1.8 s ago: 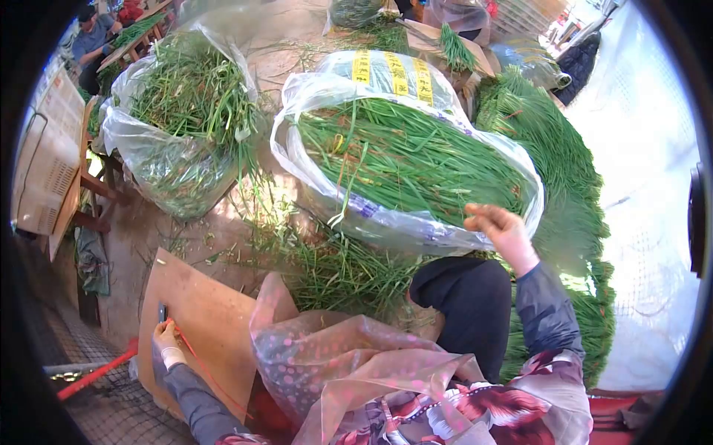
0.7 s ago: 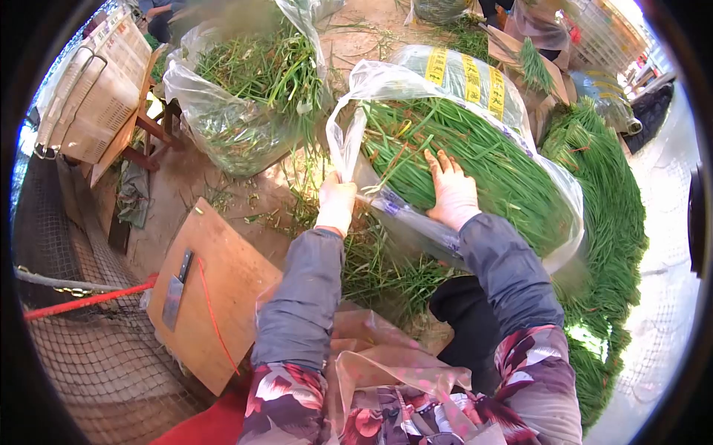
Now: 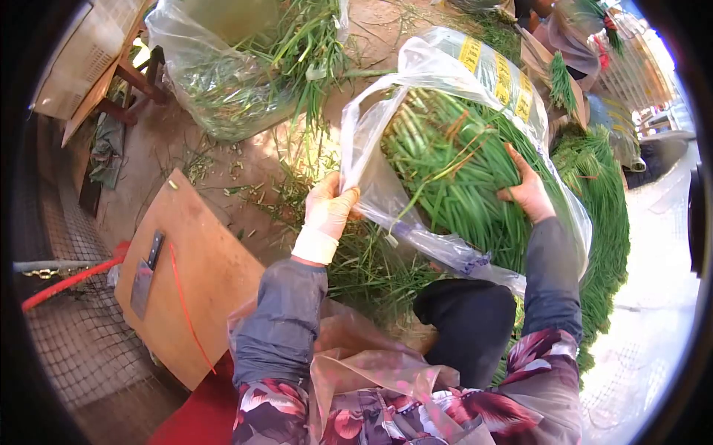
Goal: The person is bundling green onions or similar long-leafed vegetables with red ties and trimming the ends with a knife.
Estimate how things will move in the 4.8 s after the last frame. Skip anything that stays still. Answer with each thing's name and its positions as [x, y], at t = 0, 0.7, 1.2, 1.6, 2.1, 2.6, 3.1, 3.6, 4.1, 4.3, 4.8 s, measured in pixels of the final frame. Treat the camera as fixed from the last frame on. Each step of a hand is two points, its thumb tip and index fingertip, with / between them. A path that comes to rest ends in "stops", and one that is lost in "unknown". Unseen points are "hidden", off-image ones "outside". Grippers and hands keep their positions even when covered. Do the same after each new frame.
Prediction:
bunch of long green chives: hidden hidden [417, 188] [478, 198] [480, 221] [674, 331] hidden outside [302, 389] [296, 388] [252, 397]
large clear plastic bag of chives with purple print: [462, 184] [469, 192] [467, 188] [457, 191] [480, 218] stops
left hand: [357, 194]/[356, 183] [381, 219]/[373, 188] [377, 198]/[357, 184] [357, 199]/[339, 184] [501, 236]/[473, 167] [564, 406]/[574, 162] outside outside [312, 436]/[301, 414] [283, 440]/[261, 413] outside/[257, 440]
right hand: [504, 193]/[509, 146] [446, 253]/[474, 185] [367, 174]/[384, 152] [474, 144]/[467, 109] [461, 200]/[459, 151] unknown

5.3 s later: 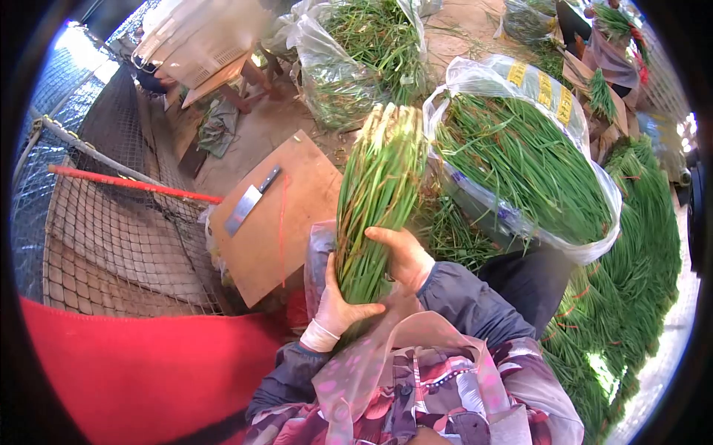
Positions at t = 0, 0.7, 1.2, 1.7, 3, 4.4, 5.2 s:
bunch of long green chives: [373, 211] [351, 239] [330, 266] [346, 257] [320, 307] [356, 265] [352, 253]
left hand: [378, 301]/[344, 254] [314, 303]/[309, 273] [304, 316]/[301, 285] [304, 305]/[297, 286] [288, 311]/[299, 296] [321, 327]/[322, 301] [332, 332]/[339, 320]
right hand: [371, 228]/[359, 220] [402, 220]/[396, 221] [385, 254]/[373, 209] [460, 147]/[451, 147] [443, 235]/[448, 215] [427, 235]/[437, 204] [461, 222]/[465, 188]

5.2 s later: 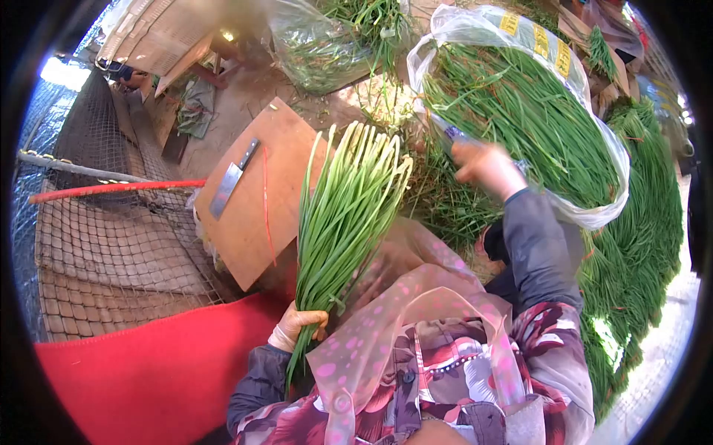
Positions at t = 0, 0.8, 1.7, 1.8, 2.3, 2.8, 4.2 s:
bunch of long green chives: [338, 231] [343, 234] [317, 245] [322, 247] [336, 245] [351, 235] [304, 206]
left hand: [324, 320]/[331, 306] [322, 319]/[328, 307] [300, 334]/[313, 318] [302, 334]/[313, 317] [302, 333]/[312, 317] [315, 331]/[323, 307] [300, 299]/[305, 286]
right hand: [456, 188]/[459, 151] [426, 143]/[427, 143] [433, 175]/[435, 158] [406, 183]/[409, 161] [419, 194]/[423, 176] [457, 167]/[451, 179] [411, 251]/[393, 234]

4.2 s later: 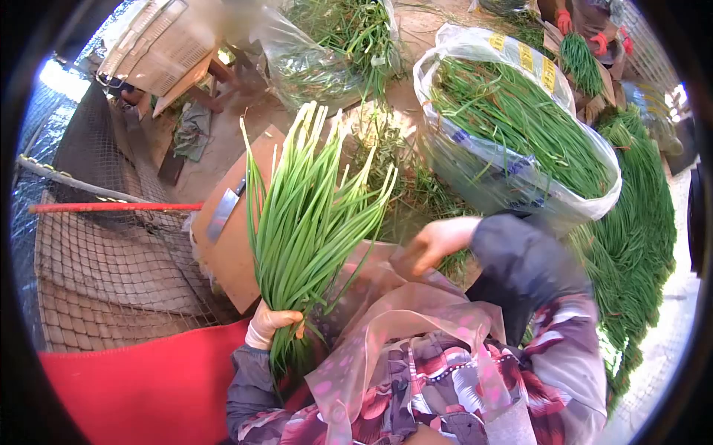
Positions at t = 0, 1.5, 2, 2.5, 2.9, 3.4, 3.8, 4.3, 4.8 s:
bunch of long green chives: [303, 228] [321, 260] [328, 264] [324, 269] [333, 263] [334, 263] [330, 271] [326, 298] [336, 260]
left hand: [300, 315]/[305, 304] [305, 333]/[303, 326] [305, 337]/[304, 325] [307, 340]/[304, 324] [310, 337]/[308, 319] [315, 334]/[312, 311] [309, 329]/[301, 305] [309, 329]/[299, 303] [298, 304]/[293, 276]
right hand: [405, 269]/[388, 254] [364, 227]/[355, 208] [414, 192]/[415, 192] [351, 247]/[353, 241] [421, 224]/[425, 215] [382, 307]/[384, 309] [459, 210]/[451, 204] [341, 276]/[337, 274] [437, 289]/[429, 270]

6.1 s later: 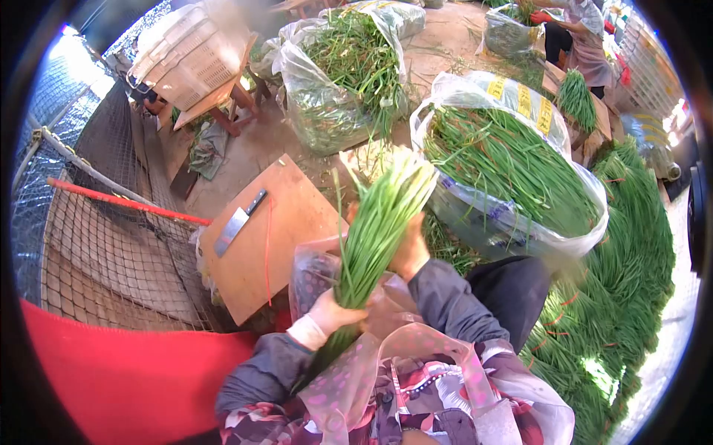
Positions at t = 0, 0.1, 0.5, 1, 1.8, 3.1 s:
bunch of long green chives: [373, 239] [368, 254] [323, 287] [326, 279] [331, 274] [326, 298]
left hand: [361, 317]/[362, 289] [344, 326]/[344, 301] [270, 313]/[284, 310] [298, 324]/[292, 306] [309, 332]/[301, 310] [296, 330]/[295, 297]
right hand: [431, 199]/[372, 191] [436, 185]/[389, 179] [492, 142]/[474, 139] [365, 248]/[374, 240] [442, 222]/[445, 208] [360, 241]/[361, 243]

